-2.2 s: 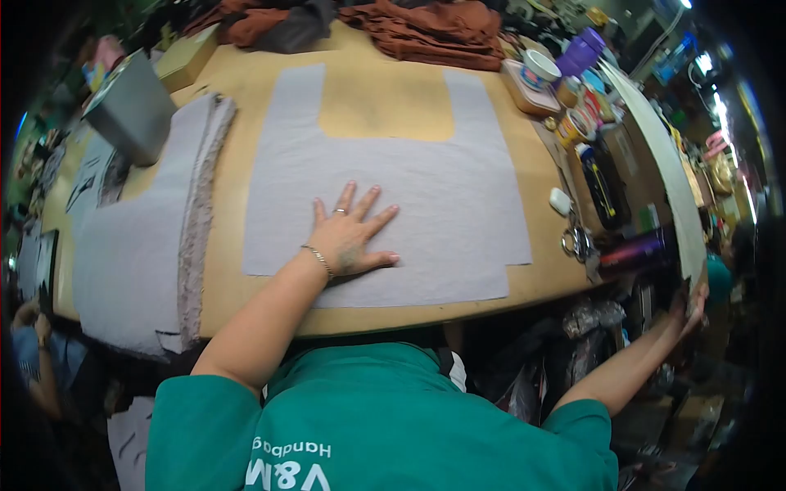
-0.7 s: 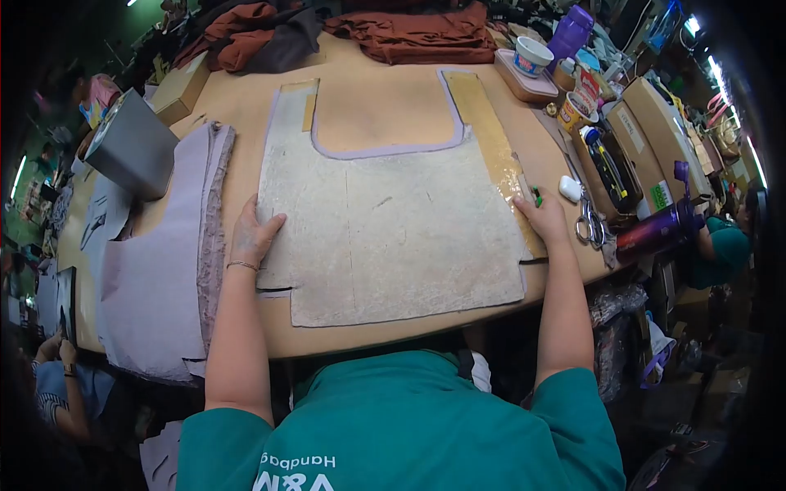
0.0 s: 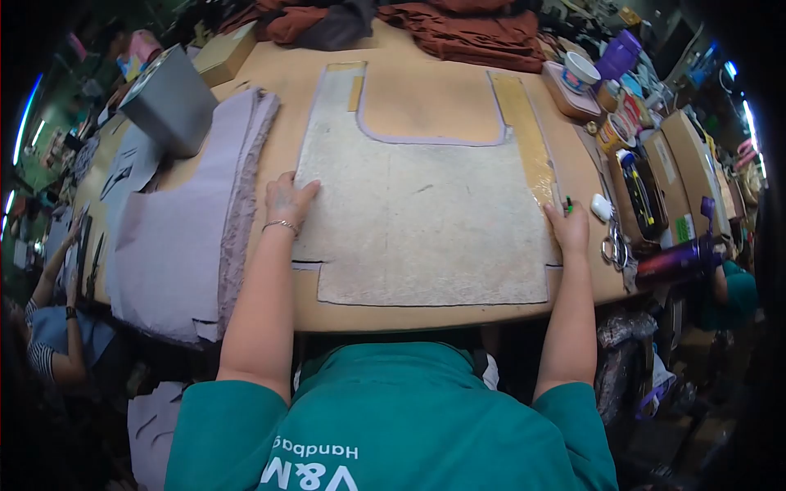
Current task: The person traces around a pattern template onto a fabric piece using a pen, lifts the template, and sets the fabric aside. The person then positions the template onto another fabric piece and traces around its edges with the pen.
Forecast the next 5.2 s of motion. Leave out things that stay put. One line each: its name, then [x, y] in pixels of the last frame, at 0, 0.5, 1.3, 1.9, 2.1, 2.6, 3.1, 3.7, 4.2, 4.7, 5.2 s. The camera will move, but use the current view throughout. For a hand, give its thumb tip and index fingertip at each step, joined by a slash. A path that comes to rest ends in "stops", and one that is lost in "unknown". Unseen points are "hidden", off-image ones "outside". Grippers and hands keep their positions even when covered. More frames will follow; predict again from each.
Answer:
U-shaped cardboard pattern template: [424, 206] [418, 197] [424, 193] [428, 196] [428, 197] [421, 193] stops
left hand: [315, 187]/[293, 175] [316, 172]/[295, 153] [308, 179]/[294, 161] [306, 181]/[292, 164] [306, 181]/[292, 165] [308, 184]/[293, 166] [307, 184]/[291, 168] [310, 184]/[294, 168] [310, 184]/[293, 168] [307, 184]/[288, 167] [303, 194]/[288, 189]

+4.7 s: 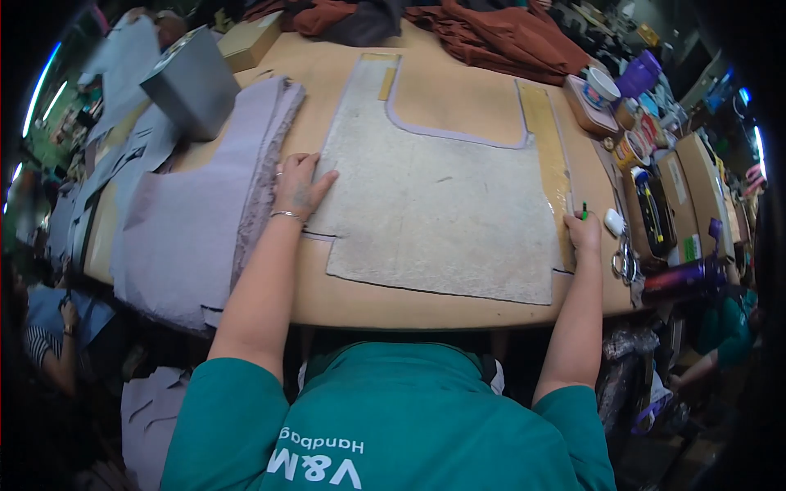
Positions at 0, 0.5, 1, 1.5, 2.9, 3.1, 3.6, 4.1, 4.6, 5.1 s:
green pen: [583, 214] [583, 209] [585, 209] [586, 210] [579, 210] [578, 210] [580, 203] [577, 196] stops
left hand: [330, 176]/[312, 158] [325, 187]/[310, 180] [328, 184]/[314, 177] [335, 185]/[311, 181] [314, 206]/[300, 199] [317, 206]/[302, 199] [317, 203]/[302, 196] [319, 187]/[301, 170] [324, 191]/[307, 174] [323, 189]/[307, 174]
right hand: [564, 215]/[575, 217] [564, 214]/[575, 216] [565, 213]/[575, 214] [566, 212]/[575, 213] [562, 214]/[574, 210] [562, 214]/[573, 209] [561, 212]/[574, 207] [558, 202]/[571, 199] [561, 200]/[572, 193] [562, 198]/[571, 192]

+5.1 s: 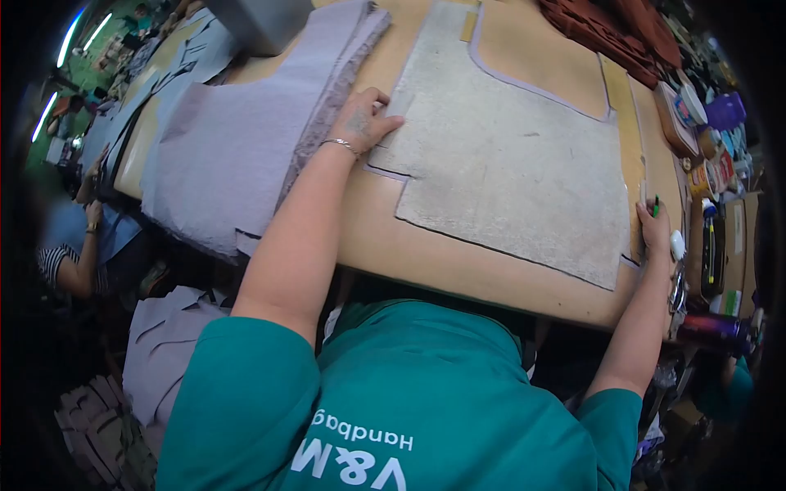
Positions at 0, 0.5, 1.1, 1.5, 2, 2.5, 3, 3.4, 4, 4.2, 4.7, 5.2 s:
green pen: [656, 207] [654, 207] [654, 208] [654, 210] [655, 210] [653, 209] [654, 209] [638, 202] [396, 150] [436, 160] [417, 156] [600, 222]
left hand: [401, 122]/[384, 103] [395, 119]/[382, 104] [398, 120]/[382, 103] [399, 123]/[384, 102] [401, 123]/[385, 102] [400, 123]/[384, 103] [402, 125]/[387, 95] [389, 151]/[406, 99] [376, 155]/[407, 105] [379, 154]/[408, 105] [377, 154]/[407, 101] [385, 150]/[409, 97]
right hand: [637, 202]/[646, 199] [634, 203]/[645, 205] [634, 203]/[645, 205] [634, 204]/[645, 204] [635, 206]/[645, 205] [635, 207]/[646, 201] [636, 207]/[646, 201] [658, 190]/[636, 186] [376, 157]/[385, 155] [405, 165]/[416, 164] [391, 162]/[402, 158] [585, 213]/[590, 217]

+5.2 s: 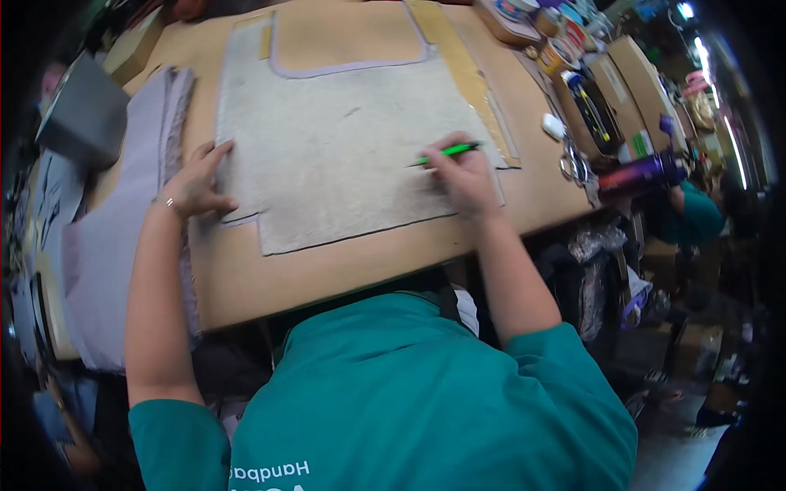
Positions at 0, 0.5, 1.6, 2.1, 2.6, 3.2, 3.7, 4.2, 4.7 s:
green pen: [448, 152] [525, 160] [520, 165] [521, 179] [544, 200] [199, 178] [209, 118] [235, 10] [190, 164]
left hand: [229, 201]/[228, 142] [479, 193]/[482, 169] [485, 203]/[485, 163] [482, 201]/[481, 161] [378, 128]/[359, 96] [317, 130]/[295, 101] [315, 123]/[296, 98] [315, 124]/[295, 100] [301, 112]/[293, 97]
right hand: [428, 154]/[436, 153] [512, 155]/[518, 158] [508, 165]/[514, 166] [507, 179]/[510, 178] [549, 189]/[543, 189] [199, 197]/[207, 183] [205, 131]/[209, 120] [227, 19]/[232, 13] [188, 181]/[194, 169]

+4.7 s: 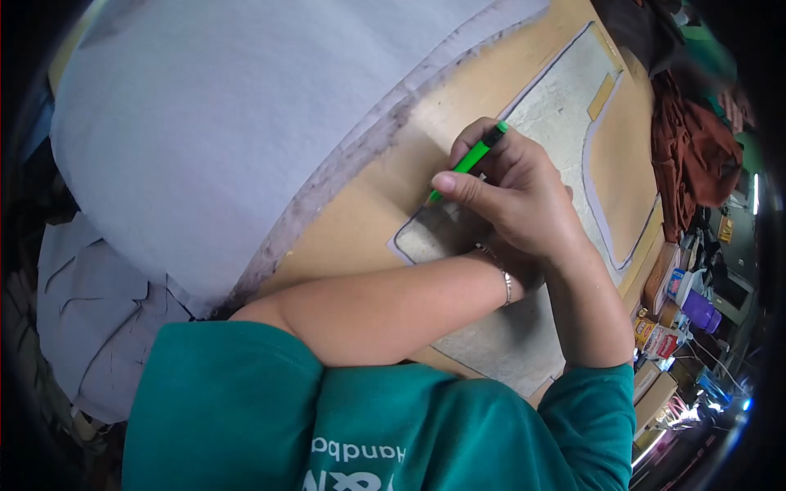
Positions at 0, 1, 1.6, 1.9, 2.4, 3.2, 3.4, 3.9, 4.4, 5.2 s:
green pen: [470, 160] [614, 29] [642, 119] [643, 119] [619, 34] [621, 34] [629, 50] [651, 91] [617, 134] [640, 92]
left hand: [567, 251]/[572, 210] [555, 271]/[573, 221] [590, 227]/[593, 186] [622, 89]/[620, 74] [613, 82]/[611, 64] [613, 83]/[611, 67] unknown
right hand: [443, 175]/[461, 165] [598, 21]/[605, 25] [642, 108]/[638, 115] [640, 104]/[638, 112] [608, 20]/[612, 28] [608, 24]/[614, 29] [617, 37]/[622, 42] [641, 76]/[643, 80] [608, 130]/[615, 125] [630, 83]/[633, 87]

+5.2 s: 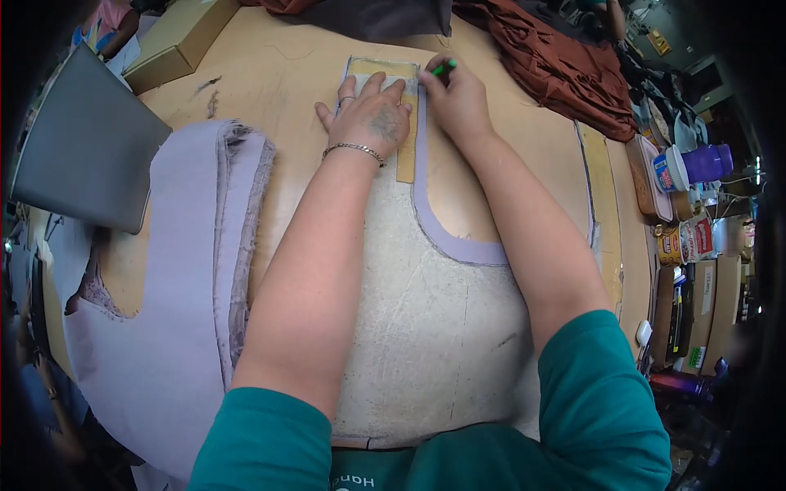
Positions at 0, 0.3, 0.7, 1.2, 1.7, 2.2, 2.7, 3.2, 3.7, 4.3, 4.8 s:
U-shaped cardboard pattern template: [467, 331] [467, 331] [467, 331] [467, 331] [467, 331] [467, 331] [467, 331] [467, 331] [477, 326] [483, 355] [472, 345]
green pen: [440, 70] [474, 262] [613, 225] [619, 137] [450, 55] [464, 76] [441, 147] [610, 257] [628, 320] [616, 344] [627, 268]
left hand: [404, 107]/[397, 82] [403, 110]/[395, 83] [407, 108]/[395, 83] [408, 110]/[395, 85] [407, 107]/[398, 83] [399, 103]/[399, 82] [400, 103]/[397, 82] [397, 105]/[395, 84] [543, 245]/[543, 213] [548, 302]/[552, 289] [557, 297]/[558, 286]
right hand: [422, 77]/[430, 76] [463, 262]/[469, 255] [602, 224]/[606, 222] [604, 126]/[609, 129] [430, 53]/[440, 55] [444, 72]/[453, 76] [420, 153]/[429, 143] [598, 254]/[603, 253] [619, 323]/[626, 316] [604, 352]/[613, 344] [611, 273]/[619, 272]

